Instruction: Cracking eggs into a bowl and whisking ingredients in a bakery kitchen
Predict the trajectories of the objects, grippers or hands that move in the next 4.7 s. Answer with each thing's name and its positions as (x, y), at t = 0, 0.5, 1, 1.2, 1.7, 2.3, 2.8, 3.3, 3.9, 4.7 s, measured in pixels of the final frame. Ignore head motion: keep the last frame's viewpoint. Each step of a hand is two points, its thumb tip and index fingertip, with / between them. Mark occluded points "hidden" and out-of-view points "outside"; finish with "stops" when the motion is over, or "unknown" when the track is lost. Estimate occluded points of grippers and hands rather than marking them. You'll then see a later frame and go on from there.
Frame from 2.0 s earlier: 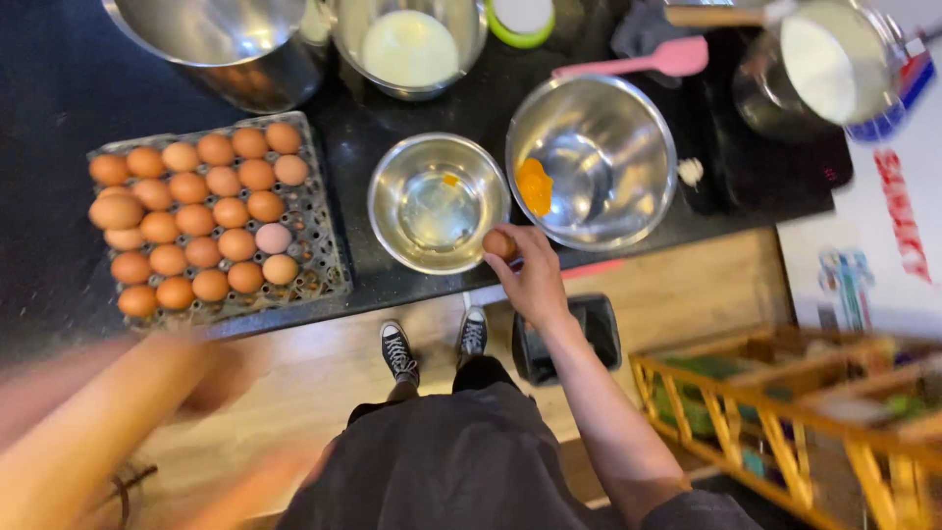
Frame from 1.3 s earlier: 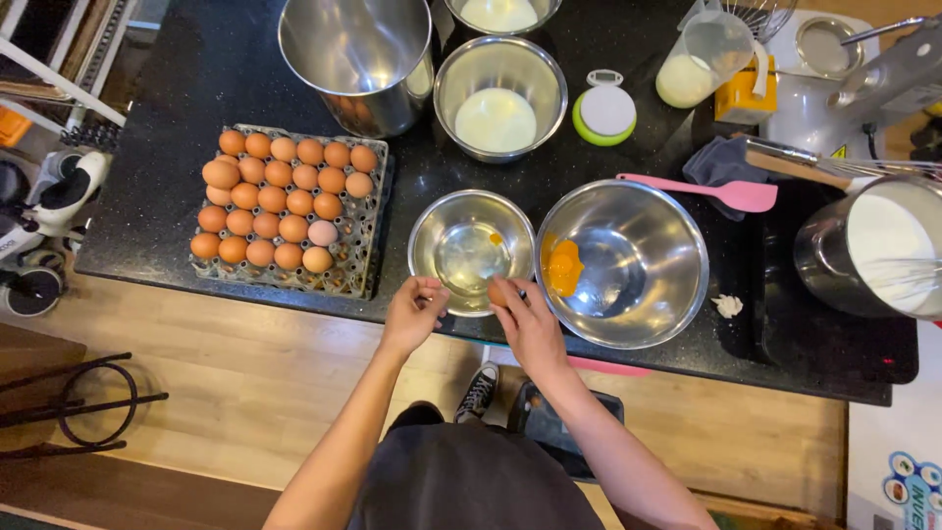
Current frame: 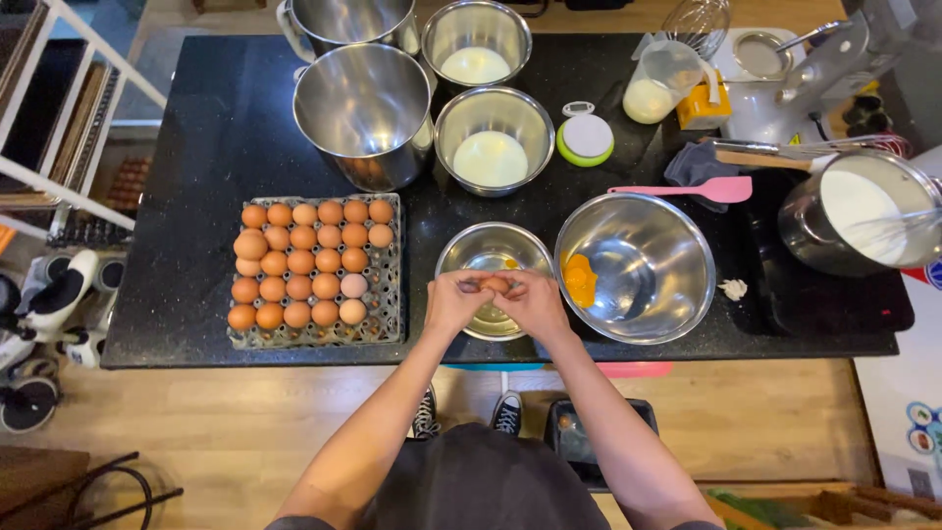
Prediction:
brown egg: (496, 284) (492, 287) (489, 280) (491, 276) (496, 269) (485, 267) (482, 267) (494, 268) (483, 262) (482, 265)
left hand: (491, 294)/(488, 276) (488, 294)/(487, 277) (481, 285)/(478, 267) (476, 280)/(473, 260) (477, 279)/(475, 255) (469, 279)/(464, 255) (469, 277)/(466, 254) (464, 269)/(467, 248) (472, 274)/(466, 251) (467, 276)/(465, 252)
right hand: (495, 297)/(494, 273) (488, 299)/(492, 276) (501, 287)/(501, 265) (504, 282)/(504, 264) (509, 274)/(511, 256) (494, 277)/(502, 252) (503, 272)/(505, 259) (507, 269)/(508, 255) (493, 267)/(501, 248) (500, 266)/(501, 256)

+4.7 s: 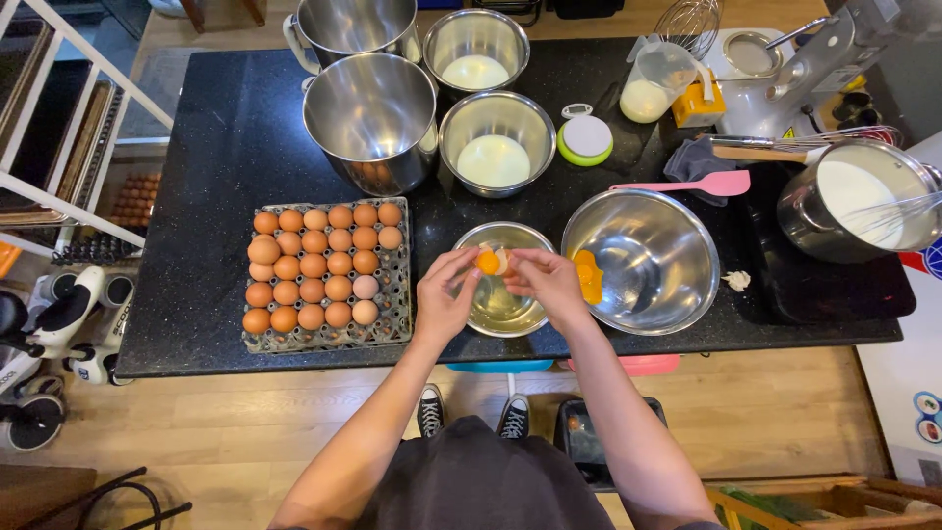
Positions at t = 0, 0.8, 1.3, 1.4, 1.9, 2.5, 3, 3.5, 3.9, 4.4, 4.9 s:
brown egg: (492, 261) (501, 257) (496, 264) (494, 264) (487, 263) (493, 268) (500, 279) (487, 301) (476, 309) (468, 317) (471, 306)
left hand: (479, 272)/(476, 248) (482, 271)/(480, 251) (483, 273)/(477, 253) (483, 274)/(476, 254) (474, 271)/(467, 254) (485, 274)/(476, 255) (478, 286)/(473, 271) (469, 281)/(465, 264) (457, 278)/(453, 260) (454, 281)/(448, 264) (449, 284)/(442, 268)
right hand: (509, 262)/(509, 252) (516, 255)/(513, 243) (506, 267)/(509, 253) (502, 264)/(508, 252) (504, 271)/(514, 253) (502, 278)/(507, 258) (513, 277)/(509, 267) (493, 293)/(485, 287) (481, 302)/(473, 297) (472, 308)/(460, 303) (476, 298)/(468, 293)

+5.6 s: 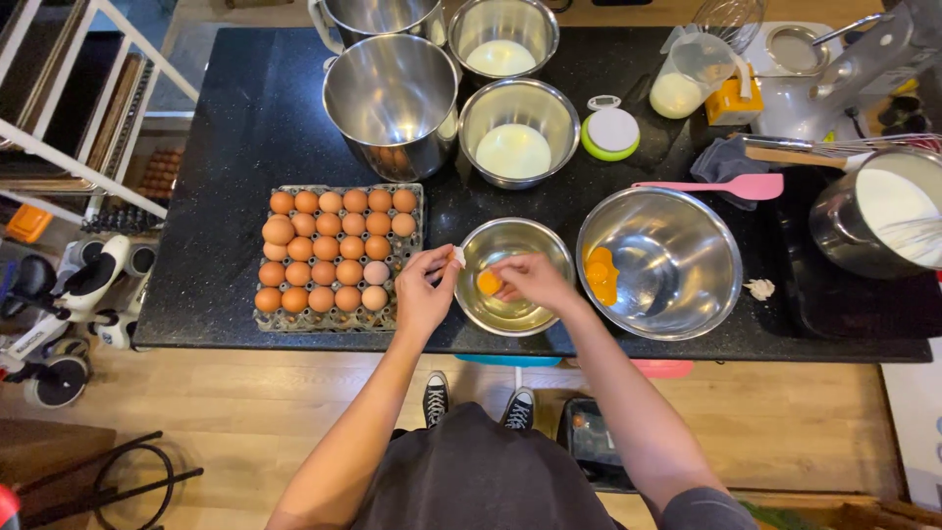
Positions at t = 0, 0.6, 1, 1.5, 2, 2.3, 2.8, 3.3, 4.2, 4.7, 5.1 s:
brown egg: (489, 281) (614, 264) (648, 279) hidden hidden hidden hidden hidden hidden hidden hidden
brown egg: (403, 224) (403, 224) (403, 224) (409, 221) (441, 252) (505, 286) (538, 294) (522, 282) (503, 280) (503, 273) (500, 264)
left hand: (456, 264)/(450, 246) (546, 261)/(542, 243) (655, 285)/(653, 260) (409, 236)/(411, 215) (449, 268)/(442, 244) (506, 305)/(498, 276) (485, 285)/(476, 279) (515, 298)/(518, 273) (506, 290)/(493, 271) (495, 277)/(487, 267) (488, 272)/(483, 261)
right hand: (502, 273)/(492, 266) (612, 262)/(617, 254) (656, 275)/(648, 268) (705, 429)/(702, 436) (516, 308)/(526, 281) (505, 302)/(506, 269) (534, 312)/(536, 285) (523, 283)/(528, 273) (504, 292)/(503, 267) (513, 282)/(515, 256) (515, 271)/(518, 244)

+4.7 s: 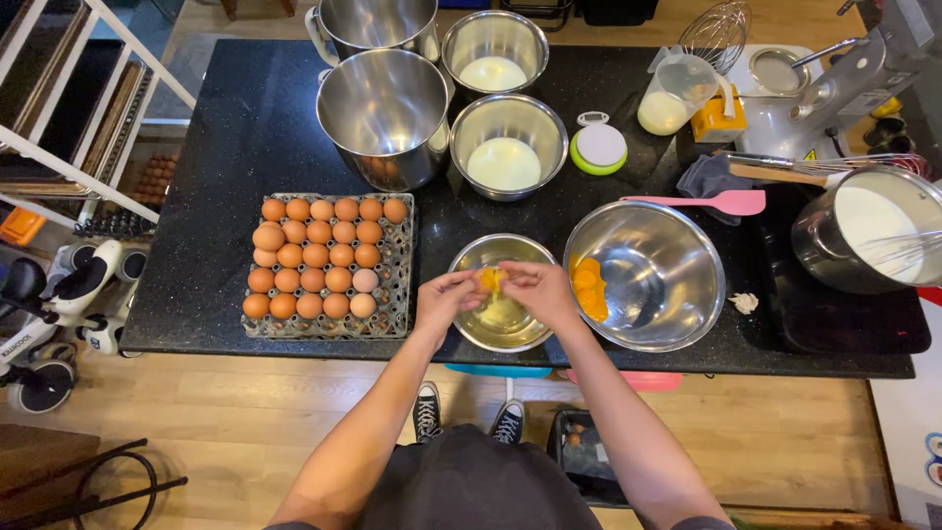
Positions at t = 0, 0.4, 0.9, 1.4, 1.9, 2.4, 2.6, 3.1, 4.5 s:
left hand: (482, 284)/(475, 274) (475, 279)/(471, 268) (475, 281)/(467, 263) (486, 279)/(478, 260) (479, 261)/(481, 240) (485, 276)/(477, 263) (480, 277)/(474, 263) (464, 272)/(465, 270) (473, 291)/(469, 270)
right hand: (500, 289)/(502, 263) (501, 278)/(505, 252) (517, 277)/(523, 249) (502, 288)/(507, 259) (503, 290)/(511, 262) (507, 283)/(516, 255) (507, 284)/(510, 255) (509, 297)/(509, 272) (503, 302)/(510, 274)

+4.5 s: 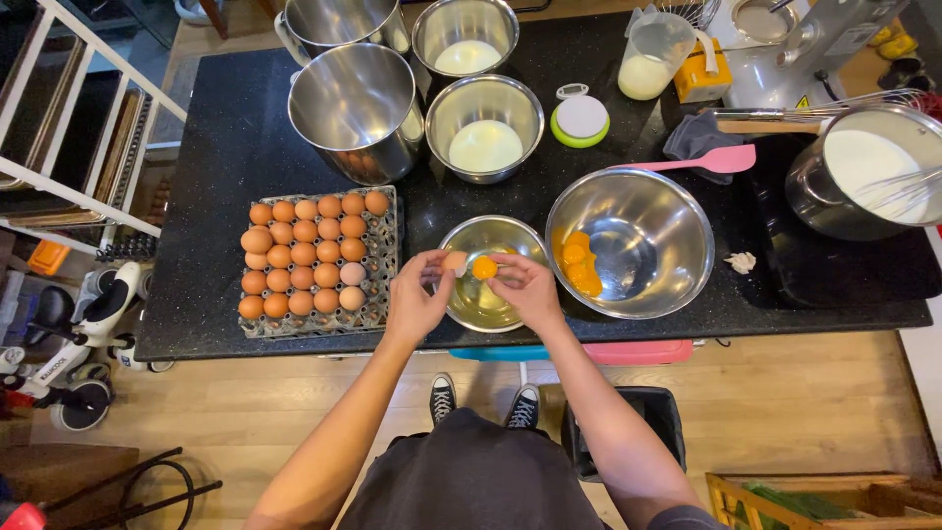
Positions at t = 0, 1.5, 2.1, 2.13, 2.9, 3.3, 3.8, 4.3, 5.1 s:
brown egg: (478, 266) (464, 263) (468, 266) (468, 266) (466, 267) (466, 268) (466, 269) (463, 272) (585, 236)
left hand: (450, 273)/(445, 253) (448, 268)/(445, 253) (451, 268)/(448, 257) (451, 268)/(448, 256) (449, 267)/(449, 256) (450, 270)/(450, 259) (452, 272)/(453, 260) (446, 273)/(449, 264) (582, 239)/(578, 229)
right hand: (486, 283)/(492, 255) (497, 278)/(495, 250) (482, 280)/(483, 254) (481, 280)/(483, 254) (489, 277)/(479, 254) (486, 275)/(479, 257) (483, 273)/(478, 259) (495, 279)/(485, 261) (639, 274)/(659, 246)

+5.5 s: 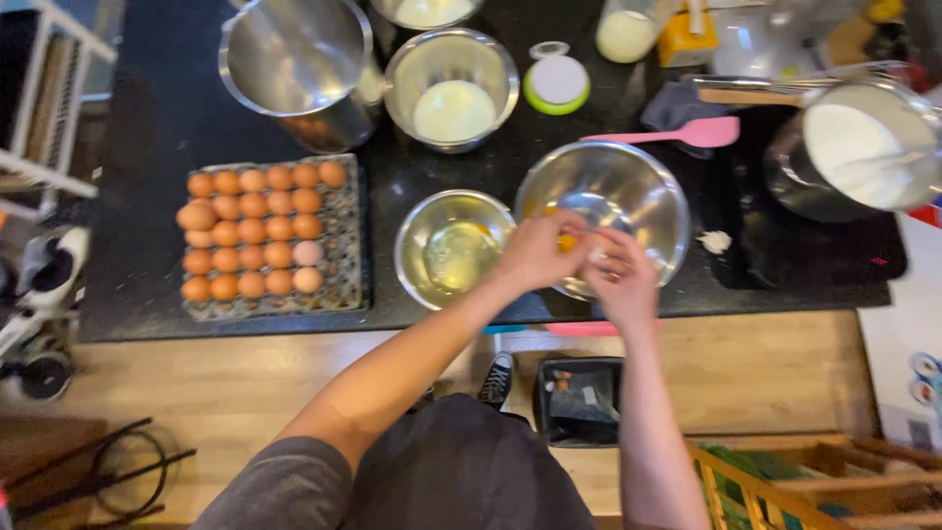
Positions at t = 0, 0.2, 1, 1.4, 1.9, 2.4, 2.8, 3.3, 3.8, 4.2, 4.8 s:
brown egg: (587, 247) (645, 297) hidden hidden hidden hidden hidden hidden hidden hidden hidden
brown egg: (333, 174) (333, 174) (382, 213) (475, 279) (473, 263) (449, 258) (447, 262) (447, 258) (449, 252) stops
left hand: (591, 243)/(585, 228) (541, 231)/(536, 210) (401, 237)/(389, 215) (480, 293)/(468, 264) (452, 283)/(448, 261) (449, 272)/(442, 251) (443, 271)/(437, 253) (439, 269)/(434, 251) (438, 262)/(431, 245) (434, 261)/(428, 238) (434, 257)/(429, 234)
right hand: (581, 265)/(604, 227) (625, 310)/(655, 278) (558, 330)/(560, 309) (474, 292)/(470, 264) (467, 276)/(468, 245) (456, 271)/(456, 244) (450, 274)/(450, 248) (452, 267)/(452, 245) (463, 263)/(456, 233) (459, 260)/(452, 230) (459, 257)/(451, 226)

